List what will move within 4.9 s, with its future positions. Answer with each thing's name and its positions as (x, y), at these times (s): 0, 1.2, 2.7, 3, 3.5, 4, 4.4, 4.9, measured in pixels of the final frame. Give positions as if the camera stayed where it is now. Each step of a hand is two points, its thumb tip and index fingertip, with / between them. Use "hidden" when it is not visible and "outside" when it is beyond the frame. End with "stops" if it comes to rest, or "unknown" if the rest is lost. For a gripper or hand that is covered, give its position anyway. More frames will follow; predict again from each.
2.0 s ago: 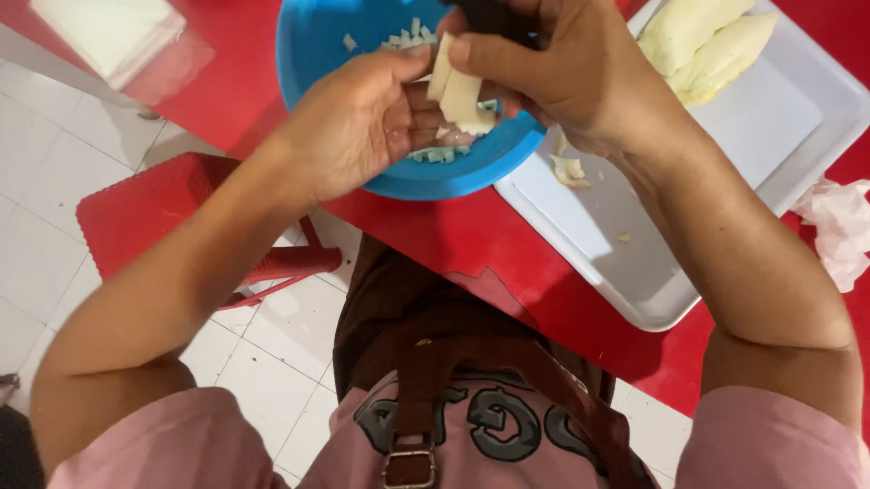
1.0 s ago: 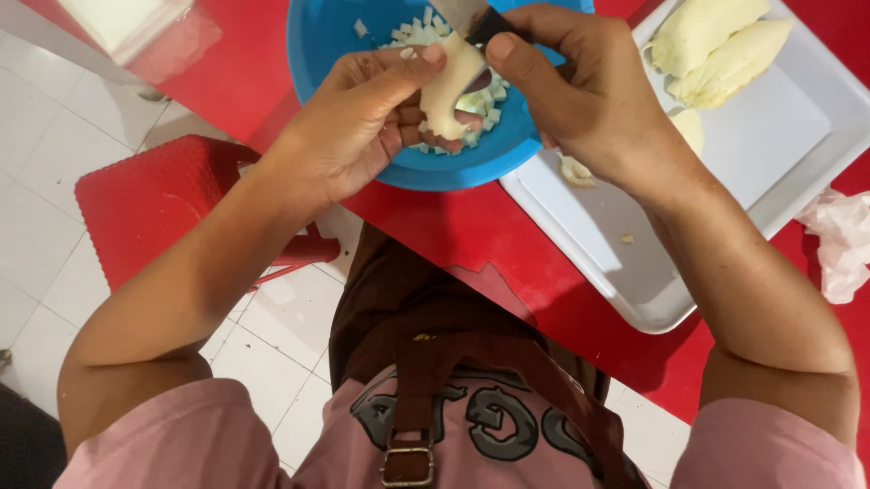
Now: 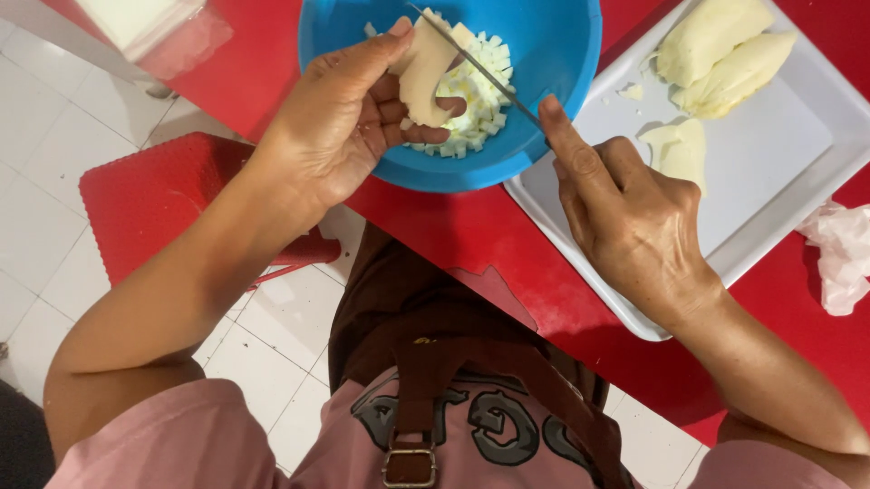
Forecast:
black-handled kitchen knife: (519, 106) (516, 112) (514, 113) (510, 117) (516, 110) (509, 126) (522, 105) (514, 129)
notched pale vegetable slice: (427, 68) (426, 73) (430, 68) (432, 74) (428, 72) (429, 85) stops
left hand: (411, 35)/(436, 38) (438, 69)/(444, 56) (437, 76)/(453, 59) (436, 73)/(448, 61) (429, 82)/(446, 56) (429, 79)/(450, 62) (431, 84)/(453, 61) (427, 84)/(424, 17)
right hand: (577, 150)/(560, 115) (561, 165)/(553, 116) (555, 169)/(549, 112) (555, 169)/(543, 117) (559, 169)/(552, 107) (553, 172)/(537, 121) (564, 164)/(559, 103) (564, 176)/(552, 127)

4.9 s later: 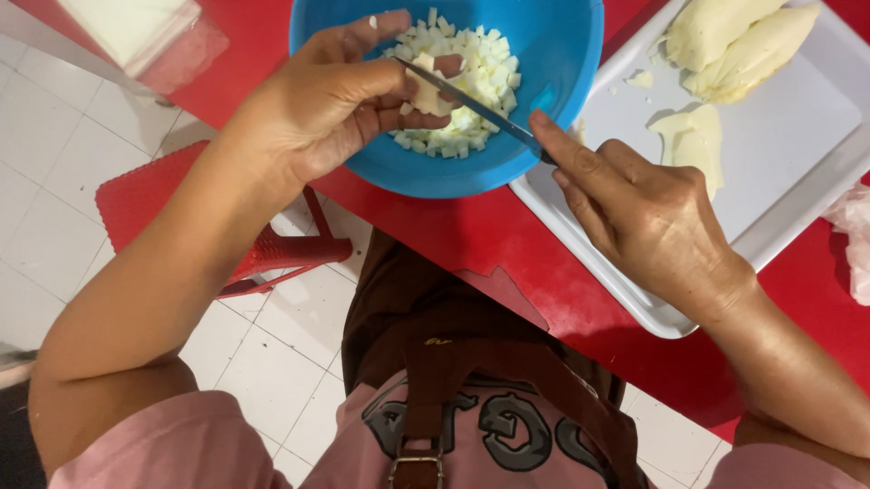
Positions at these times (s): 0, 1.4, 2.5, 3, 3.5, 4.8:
black-handled kitchen knife: (511, 129) (512, 127) (534, 114) (526, 122) (536, 111) (539, 135)
notched pale vegetable slice: (428, 90) (431, 75) (423, 61) (438, 44) (452, 28) (444, 48)
left hand: (420, 87)/(415, 17) (427, 82)/(431, 8) (422, 61)/(428, 14) (429, 45)/(433, 5) (439, 39)/(448, 11) (429, 57)/(437, 15)
right hand: (566, 175)/(550, 127) (559, 179)/(544, 117) (584, 167)/(575, 113) (578, 172)/(568, 125) (585, 160)/(575, 114) (576, 182)/(556, 116)

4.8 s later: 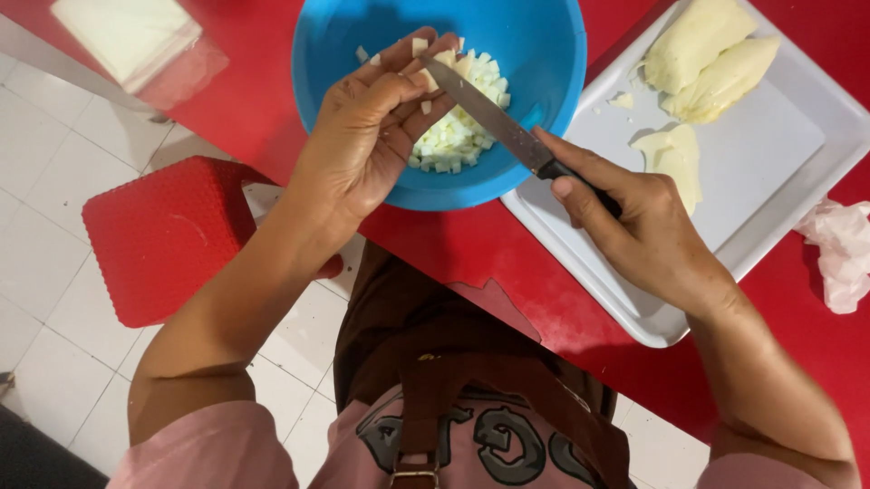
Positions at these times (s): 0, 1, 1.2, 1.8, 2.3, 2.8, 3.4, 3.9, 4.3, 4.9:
black-handled kitchen knife: (527, 149) (604, 143) (649, 160) (784, 188) (759, 185) (773, 203) (768, 165) (809, 166) (764, 154) (750, 160)
small pale vegetable chunk: hidden (581, 187) (581, 187) hidden hidden (594, 171) hidden hidden hidden (638, 181)
left hand: (424, 76)/(431, 38) (443, 122)/(484, 74) (404, 80)/(395, 113) (584, 179)/(611, 154) (535, 188)/(567, 199) (588, 179)/(619, 157) (608, 177)/(598, 156) (623, 195)/(617, 174) (605, 180)/(611, 180) (645, 166)/(657, 164)
right hand: (563, 193)/(543, 132) (631, 193)/(634, 139) (670, 204)/(682, 153) (786, 217)/(806, 173) (760, 221)/(782, 174) (778, 224)/(768, 193) (772, 200)/(785, 156) (806, 195)/(829, 159) (765, 192)/(772, 150) (751, 194)/(764, 152)

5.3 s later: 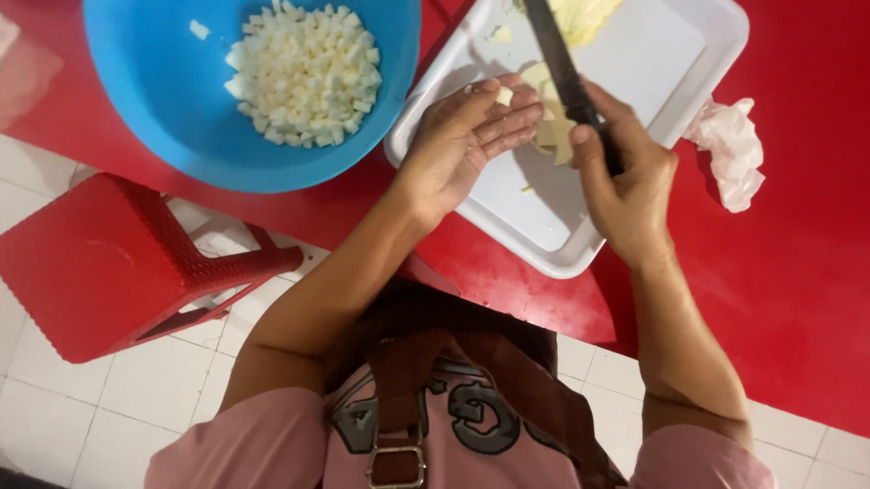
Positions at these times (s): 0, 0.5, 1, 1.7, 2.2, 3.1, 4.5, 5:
black-handled kitchen knife: (570, 87) (564, 87) (564, 106) (429, 110) (385, 106) (459, 104) (697, 122) (677, 121)
small pale vegetable chunk: (503, 95) (500, 87) (460, 72) (267, 26) (241, 23) hidden hidden hidden
long pale vegetable slice: (552, 120) (552, 120) (552, 120) (552, 120) (552, 120) (552, 120) (557, 81) (547, 110)
left hand: (497, 88)/(522, 81) (493, 81)/(520, 74) (452, 99)/(468, 54) (261, 58)/outside (234, 61)/outside (303, 104)/(306, 7) (560, 113)/(572, 126) (559, 118)/(555, 110)
right hand: (580, 130)/(590, 83) (574, 129)/(582, 87) (584, 158)/(599, 111) (485, 148)/(461, 116) (436, 163)/(419, 103) (485, 152)/(476, 98) (695, 159)/(698, 122) (676, 162)/(682, 124)

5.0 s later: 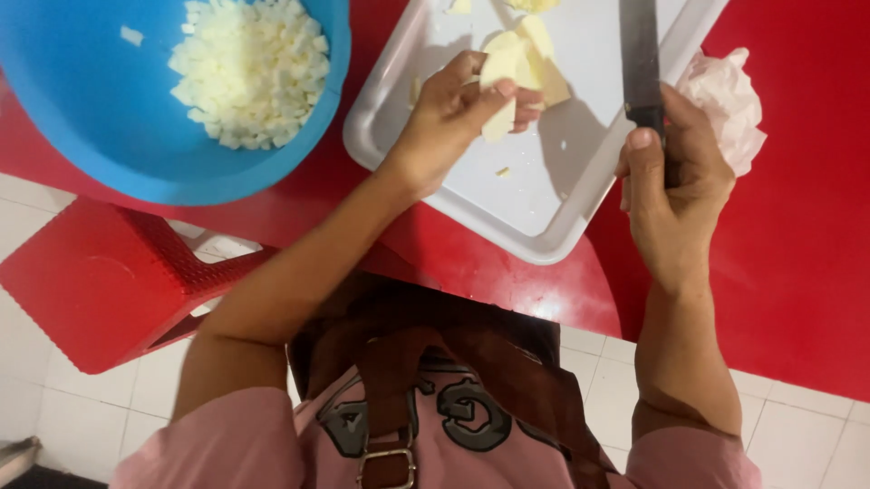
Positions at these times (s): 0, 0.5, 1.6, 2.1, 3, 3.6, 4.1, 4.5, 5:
black-handled kitchen knife: (643, 84) (521, 123) (526, 121) (520, 118) (510, 126) (501, 122) (590, 124) (452, 125) (292, 82)
long pale vegetable slice: (500, 84) (466, 67) (471, 60) (471, 60) (469, 54) (464, 60) (452, 176) (170, 82) (116, 101)
left hand: (515, 92)/(512, 83) (450, 64)/(462, 29) (453, 66)/(470, 12) (488, 87)/(480, 15) (467, 69)/(478, 14) (453, 70)/(467, 39) (413, 141)/(486, 119) (100, 43)/(202, 17) (51, 36)/(139, 29)
right hand: (644, 131)/(650, 87) (546, 170)/(548, 128) (556, 160)/(551, 125) (542, 169)/(545, 124) (539, 171)/(534, 133) (527, 173)/(525, 130) (587, 173)/(607, 125) (491, 187)/(486, 132) (364, 119)/(312, 78)

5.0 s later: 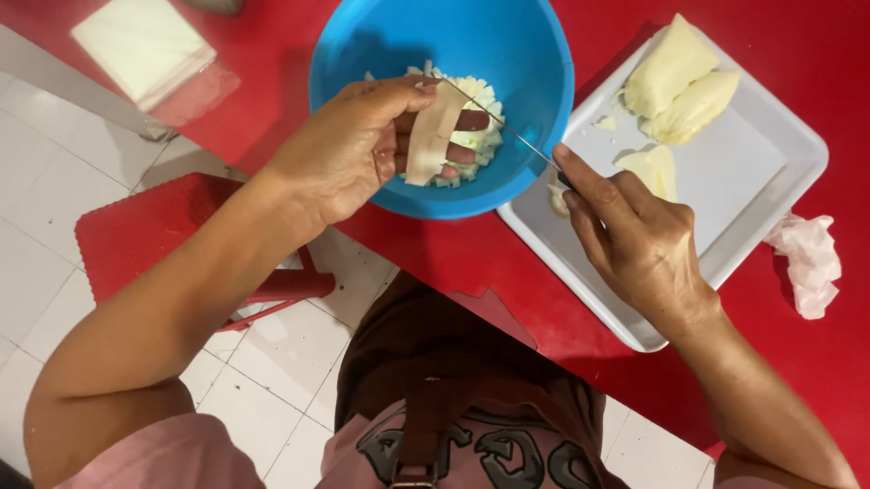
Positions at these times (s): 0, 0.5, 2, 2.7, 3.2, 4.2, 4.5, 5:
black-handled kitchen knife: (537, 152) (529, 153) (513, 160) (506, 159) (505, 158) (503, 152) (499, 159) (511, 144)
long pale vegetable slice: (432, 133) (430, 136) (419, 137) (410, 133) (410, 129) stops
left hand: (440, 86)/(469, 93) (439, 96)/(462, 99) (439, 127)/(457, 113) (430, 120)/(450, 98) (417, 122)/(450, 94) (389, 109)/(427, 79) (394, 109)/(429, 85) (397, 108)/(433, 76)
right hand: (574, 191)/(569, 155) (561, 201)/(558, 150) (551, 202)/(541, 157) (545, 197)/(535, 154) (547, 200)/(539, 154) (546, 190)/(537, 150) (536, 194)/(526, 154) (547, 188)/(537, 136)

